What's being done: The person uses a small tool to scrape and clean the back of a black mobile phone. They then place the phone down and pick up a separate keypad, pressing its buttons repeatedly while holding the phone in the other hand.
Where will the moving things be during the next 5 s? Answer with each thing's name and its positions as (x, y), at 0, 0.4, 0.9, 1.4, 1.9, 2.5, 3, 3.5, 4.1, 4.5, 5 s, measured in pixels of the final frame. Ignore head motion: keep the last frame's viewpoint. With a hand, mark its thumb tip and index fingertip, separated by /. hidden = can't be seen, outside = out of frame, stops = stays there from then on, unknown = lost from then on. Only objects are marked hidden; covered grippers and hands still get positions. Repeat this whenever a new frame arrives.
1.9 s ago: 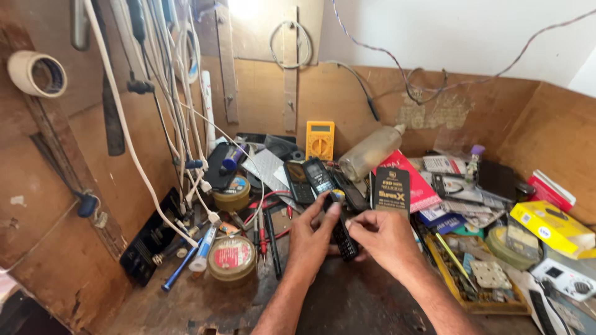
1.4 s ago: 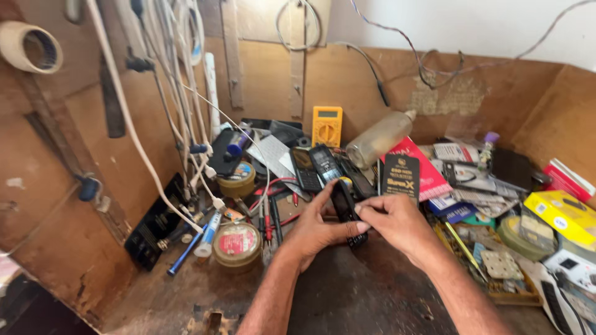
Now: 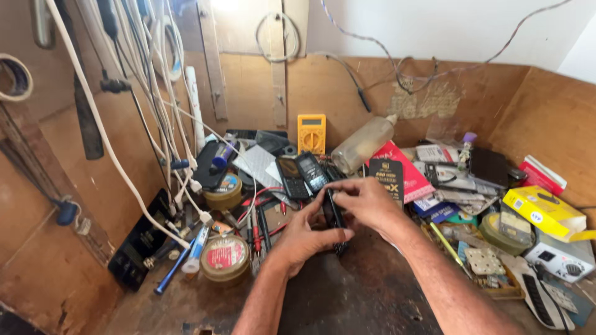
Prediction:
black mobile phone: (335, 220) (334, 218) (324, 207) (323, 208) (325, 209) (327, 210) (324, 209) (316, 209) (322, 209) (325, 209) (327, 210)
left hand: (346, 236)/(329, 191) (345, 236)/(330, 189) (334, 215)/(304, 183) (336, 215)/(305, 186) (338, 217)/(307, 189) (339, 219)/(310, 187) (332, 220)/(307, 188) (322, 222)/(299, 191) (332, 219)/(308, 187) (337, 218)/(310, 186) (339, 217)/(310, 186)
right hand: (334, 195)/(324, 190) (333, 190)/(325, 189) (352, 215)/(345, 207) (347, 232)/(343, 219) (347, 232)/(347, 219) (346, 236)/(357, 209) (342, 235)/(347, 213) (336, 231)/(339, 214) (403, 240)/(417, 231) (399, 245)/(415, 239) (407, 220)/(413, 217)

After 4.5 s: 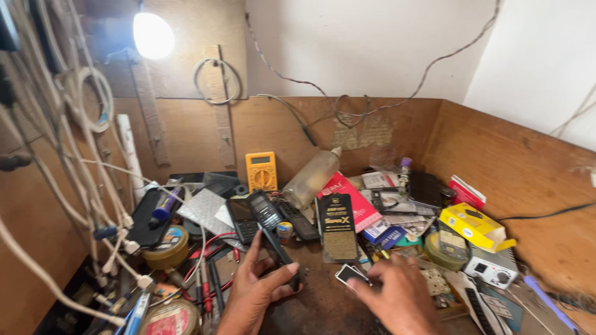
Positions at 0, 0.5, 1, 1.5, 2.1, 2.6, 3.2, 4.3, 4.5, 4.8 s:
black mobile phone: (280, 255) (282, 256) (281, 255) (283, 255) (278, 252) (265, 248) (266, 250) (266, 253) (267, 253) (271, 251)
small metal pry tool with yellow band: hidden hidden hidden hidden (412, 217) (326, 250) (314, 268) (301, 266) (302, 268) (305, 271)
left hand: (292, 265)/(263, 231) (294, 264)/(263, 231) (294, 264)/(263, 231) (295, 264)/(263, 233) (289, 263)/(261, 230) (277, 253)/(244, 228) (279, 256)/(239, 229) (283, 256)/(246, 230) stops
right hand: (358, 280)/(372, 270) (363, 252)/(368, 248) (356, 253)/(369, 244) (360, 257)/(368, 252) (423, 225)/(420, 218) (336, 255)/(328, 251) (308, 267)/(307, 261) (302, 273)/(305, 267) (301, 273)/(301, 274) (304, 271)/(300, 274)

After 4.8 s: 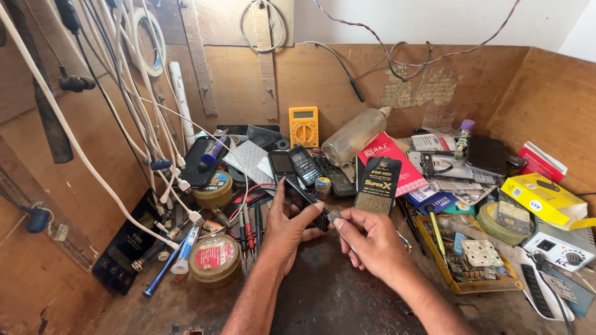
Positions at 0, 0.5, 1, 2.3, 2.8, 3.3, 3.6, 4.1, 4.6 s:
black mobile phone: (306, 202) (308, 202) (308, 201) (311, 200) (313, 198) (314, 200) (319, 201) (329, 202) (328, 202)
small metal pry tool with yellow band: (339, 223) (340, 200) (316, 183) (318, 179) (323, 178) (341, 186) (346, 192) (358, 191) (355, 193)
left hand: (318, 208)/(286, 179) (326, 214)/(284, 173) (326, 217)/(289, 173) (332, 217)/(294, 171) (329, 222)/(296, 167) (326, 215)/(307, 165) (328, 217)/(311, 164) (331, 221)/(321, 168) (333, 221)/(323, 168)
right hand: (339, 223)/(334, 226) (343, 207)/(342, 203) (317, 187)/(319, 179) (316, 178)/(319, 175) (317, 169)/(318, 172) (343, 189)/(343, 183) (349, 196)/(348, 191) (358, 191)/(363, 185) (356, 195)/(359, 186)

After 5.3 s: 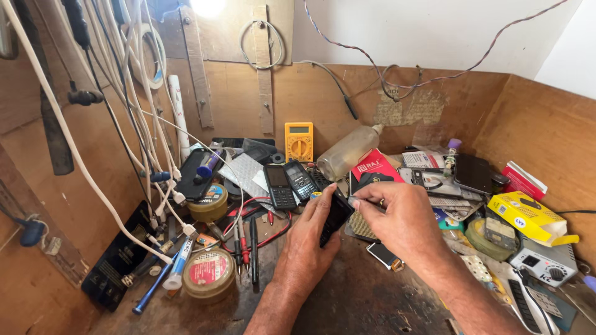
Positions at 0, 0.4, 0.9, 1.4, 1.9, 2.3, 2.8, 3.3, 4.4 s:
black mobile phone: (336, 217) (334, 212) (337, 211) (335, 211) (346, 210) (321, 220) (326, 223) (347, 207) (338, 209)
small metal pry tool with yellow band: (355, 202) (353, 198) (352, 197) (365, 196) (390, 216) (363, 242) (370, 237) (385, 234) (378, 234)
left hand: (337, 232)/(330, 181) (333, 234)/(329, 181) (337, 231)/(331, 181) (335, 232)/(329, 178) (337, 227)/(298, 180) (310, 205)/(313, 202) (317, 207)/(310, 206) (334, 218)/(326, 188) (338, 228)/(320, 202)
right hand: (355, 202)/(357, 195) (354, 200)/(355, 198) (356, 202)/(355, 194) (372, 197)/(372, 193) (360, 213)/(372, 215) (336, 242)/(345, 223) (343, 239)/(351, 224) (371, 204)/(372, 219) (354, 197)/(354, 210)

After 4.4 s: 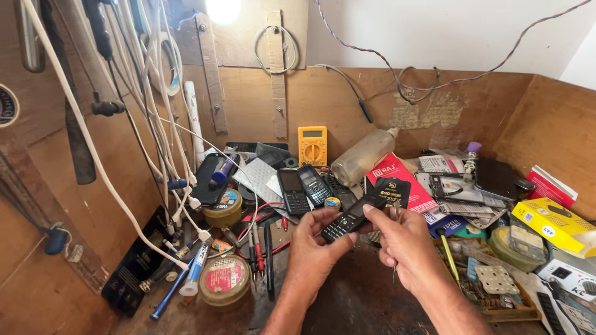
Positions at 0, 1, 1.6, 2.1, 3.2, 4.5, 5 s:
black mobile phone: (352, 218) (319, 217) (320, 222) (322, 223) (323, 223) (329, 227) (334, 236)
small metal pry tool with yellow band: (395, 244) (359, 238) (354, 238) (359, 250) (365, 268) (370, 270) (373, 272)
left hand: (353, 238)/(333, 210) (337, 219)/(297, 199) (338, 218)/(297, 207) (340, 222)/(299, 206) (338, 224)/(309, 205) (321, 215)/(324, 204) (328, 215)/(328, 207)
right hand: (369, 205)/(369, 219) (361, 239)/(363, 235) (354, 241)/(356, 234) (354, 241)/(351, 239) (351, 245)/(348, 244) (346, 261)/(346, 243) (350, 259)/(346, 240)

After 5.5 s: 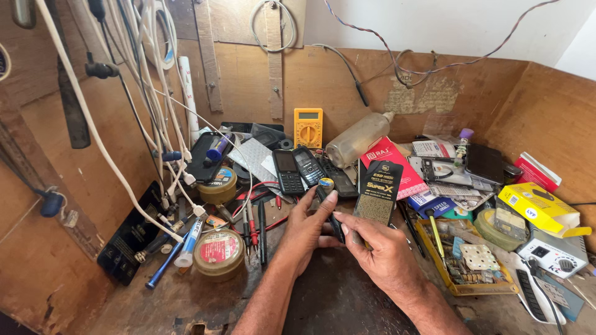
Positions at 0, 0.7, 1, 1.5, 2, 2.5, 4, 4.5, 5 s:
small metal pry tool with yellow band: (366, 244) (365, 234) (363, 225) (364, 213) hidden hidden hidden (399, 230) (405, 197)
black phone front cover with keypad: hidden hidden hidden hidden hidden hidden (335, 206) (352, 196) (385, 193)
left hand: (333, 196)/(324, 187) (330, 200)/(319, 178) (328, 199)/(318, 178) (339, 230)/(320, 182) (337, 226)/(318, 185) (335, 228)/(320, 188) (334, 223)/(319, 183) (332, 220)/(327, 184) (327, 213)/(334, 191)
right hand: (346, 232)/(341, 215) (341, 231)/(342, 222) (341, 225)/(340, 220) (347, 217)/(342, 207) (332, 201)/(330, 192) (330, 198)/(324, 187) (342, 231)/(349, 242) (363, 220)/(373, 231) (378, 214)/(407, 202)

